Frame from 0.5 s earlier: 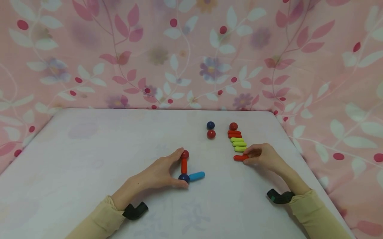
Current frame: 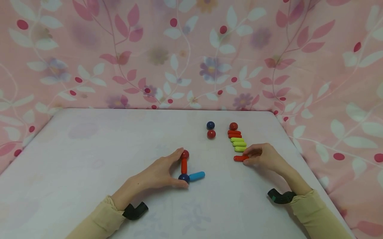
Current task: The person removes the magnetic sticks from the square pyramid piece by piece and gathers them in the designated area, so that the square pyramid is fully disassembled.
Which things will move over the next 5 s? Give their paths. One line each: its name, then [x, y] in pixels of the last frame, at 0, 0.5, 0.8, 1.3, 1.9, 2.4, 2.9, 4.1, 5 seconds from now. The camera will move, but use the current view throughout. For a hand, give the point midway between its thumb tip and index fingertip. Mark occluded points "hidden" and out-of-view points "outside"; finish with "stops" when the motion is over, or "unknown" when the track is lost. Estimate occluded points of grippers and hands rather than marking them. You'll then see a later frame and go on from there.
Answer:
light blue magnetic stick: [197, 176] [197, 176] [197, 176] [197, 176] [197, 175] [197, 175] [197, 175] [218, 163] [223, 161]
right hand: [243, 159] [226, 152] [207, 150] [194, 170] [188, 178] [187, 180] [187, 180] [210, 165] [217, 162]

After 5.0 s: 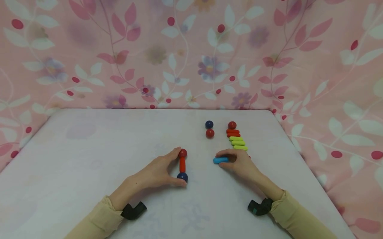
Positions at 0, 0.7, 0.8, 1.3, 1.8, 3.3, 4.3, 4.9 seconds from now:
red magnetic ball: hidden hidden [183, 153] [184, 154] [184, 154] [202, 158] stops
red magnetic stick: hidden hidden [182, 165] [183, 165] [183, 166] [190, 160] stops
dark blue magnetic ball: hidden hidden [182, 177] [183, 178] [183, 178] [177, 161] stops
right hand: [216, 161] [217, 160] [216, 160] [204, 152] [181, 153] [198, 160] stops

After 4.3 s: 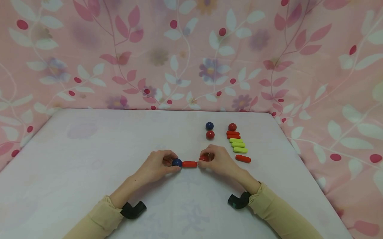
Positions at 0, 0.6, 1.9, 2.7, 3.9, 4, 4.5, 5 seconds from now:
red magnetic ball: [204, 158] [203, 159] [189, 136] stops
right hand: [198, 162] [198, 160] [184, 137] [192, 141] [188, 167] [187, 167] [184, 169] [184, 169]

